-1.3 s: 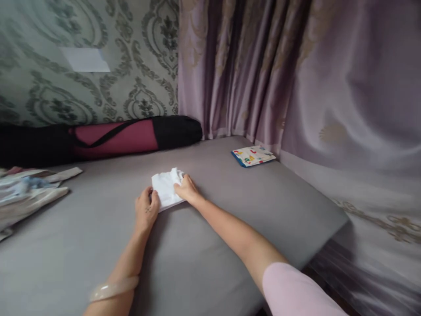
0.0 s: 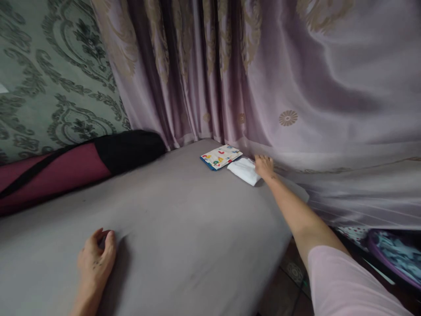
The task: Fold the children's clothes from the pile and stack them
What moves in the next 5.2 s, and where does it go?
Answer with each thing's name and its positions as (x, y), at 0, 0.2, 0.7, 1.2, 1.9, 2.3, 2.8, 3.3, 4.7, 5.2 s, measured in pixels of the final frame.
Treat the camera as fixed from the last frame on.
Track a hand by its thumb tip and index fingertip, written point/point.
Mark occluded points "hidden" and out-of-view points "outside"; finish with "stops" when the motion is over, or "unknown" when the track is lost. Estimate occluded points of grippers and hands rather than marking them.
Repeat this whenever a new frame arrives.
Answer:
folded white cloth: (245, 170) (247, 171) (245, 168) (215, 191) stops
left hand: (113, 230)/(107, 228) (113, 231)/(105, 229) (113, 231)/(106, 228) (118, 232)/(118, 229) (114, 235)/(120, 228) outside outside unknown
right hand: (254, 163)/(253, 157) (239, 167)/(237, 162) (234, 171)/(235, 163) (231, 172)/(232, 163) (141, 237)/(138, 225) (140, 241)/(136, 228) (139, 242)/(135, 229) (139, 242)/(135, 229) (125, 242)/(127, 209) (145, 192)/(146, 191)

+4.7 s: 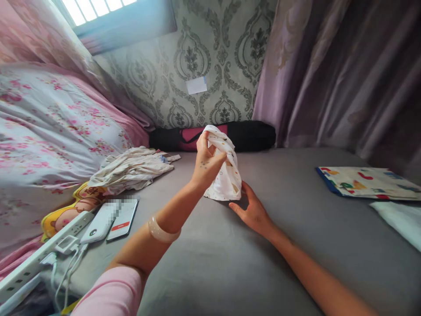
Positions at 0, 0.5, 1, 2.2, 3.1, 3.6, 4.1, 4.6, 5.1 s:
white patterned baby shirt: hidden (238, 183) (255, 208) (254, 207) (244, 205) (233, 169) (231, 154) (227, 169) (237, 170)
right hand: (233, 202)/(239, 180) (266, 175)/(261, 175) (273, 176)/(273, 184) (273, 181)/(271, 183) (267, 180)/(265, 182) (265, 137)/(263, 139) (270, 121)/(265, 125) (263, 143)/(263, 147) (265, 144)/(263, 147)

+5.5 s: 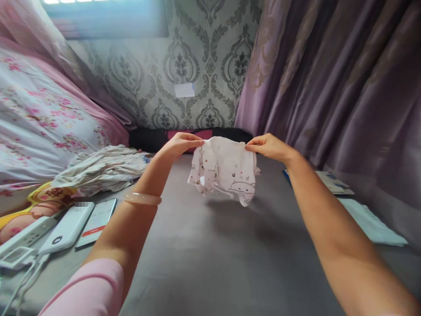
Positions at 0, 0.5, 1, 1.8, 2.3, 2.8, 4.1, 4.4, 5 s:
white patterned baby shirt: (224, 167) (225, 162) (228, 160) (232, 163) (226, 183) (235, 269) (222, 205) (220, 198) (225, 196)
left hand: (205, 143)/(204, 143) (200, 134)/(201, 136) (202, 137)/(203, 137) (195, 137)/(199, 137) (173, 145)/(176, 137) unknown
right hand: (245, 148)/(244, 150) (249, 134)/(249, 138) (253, 136)/(250, 138) (257, 134)/(255, 133) (270, 147)/(262, 139) (296, 178)/(282, 177) (236, 177)/(237, 179) (235, 173)/(235, 175) (259, 176)/(261, 189)

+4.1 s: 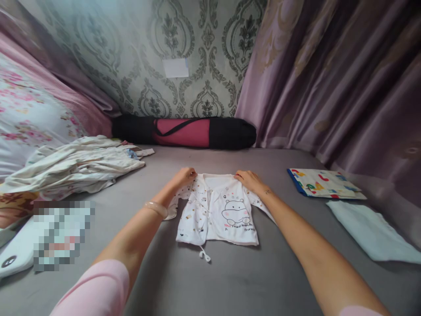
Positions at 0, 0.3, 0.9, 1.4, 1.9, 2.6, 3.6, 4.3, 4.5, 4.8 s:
white patterned baby shirt: (218, 208) (216, 199) (222, 199) (223, 197) (222, 198) (224, 198) (212, 195) (216, 194) stops
left hand: (196, 175)/(196, 176) (196, 169)/(196, 170) (218, 177)/(218, 178) (231, 173)/(227, 175) (228, 176)/(226, 176) (219, 177)/(217, 174) (156, 182)/(160, 177) (152, 180)/(148, 185) (154, 181)/(151, 183) (150, 174)/(147, 173)
right hand: (236, 176)/(236, 178) (234, 172)/(234, 174) (262, 176)/(263, 192) (272, 192)/(273, 193) (281, 196)/(279, 192) (249, 186)/(251, 177) (195, 175)/(191, 174) (188, 178)/(191, 170) stops

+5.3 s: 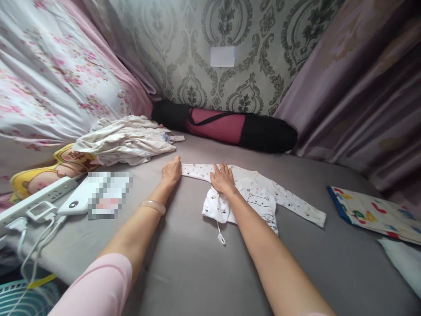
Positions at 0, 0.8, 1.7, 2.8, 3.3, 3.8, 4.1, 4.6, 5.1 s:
left hand: (180, 163)/(179, 161) (221, 189)/(222, 191) (224, 204)/(225, 207) (227, 202)/(227, 199) (250, 202)/(247, 200) (232, 201)/(230, 206) (228, 206)/(218, 212) (216, 210)/(209, 216) (206, 215)/(202, 218)
right hand: (212, 173)/(215, 165) (238, 192)/(237, 196) (251, 201)/(245, 194) (249, 202)/(244, 196) (251, 196)/(246, 189) (244, 208)/(238, 204) (244, 191)/(241, 195) (234, 181)/(234, 179) (240, 178)/(238, 176)

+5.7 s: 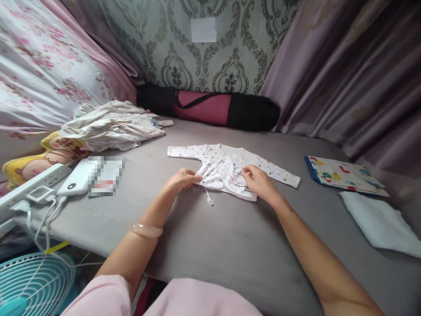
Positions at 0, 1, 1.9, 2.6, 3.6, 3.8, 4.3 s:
left hand: (203, 179)/(196, 181) (224, 187)/(221, 183) (216, 162)/(222, 165) (229, 152)/(228, 153) (244, 182)/(246, 179) (244, 190)/(244, 179) (249, 201)/(247, 185)
right hand: (244, 174)/(243, 173) (235, 179)/(231, 178) (223, 186)/(222, 186) (227, 188)/(223, 190) (256, 201)/(256, 194) (257, 203)/(253, 195) (250, 179)/(244, 173)

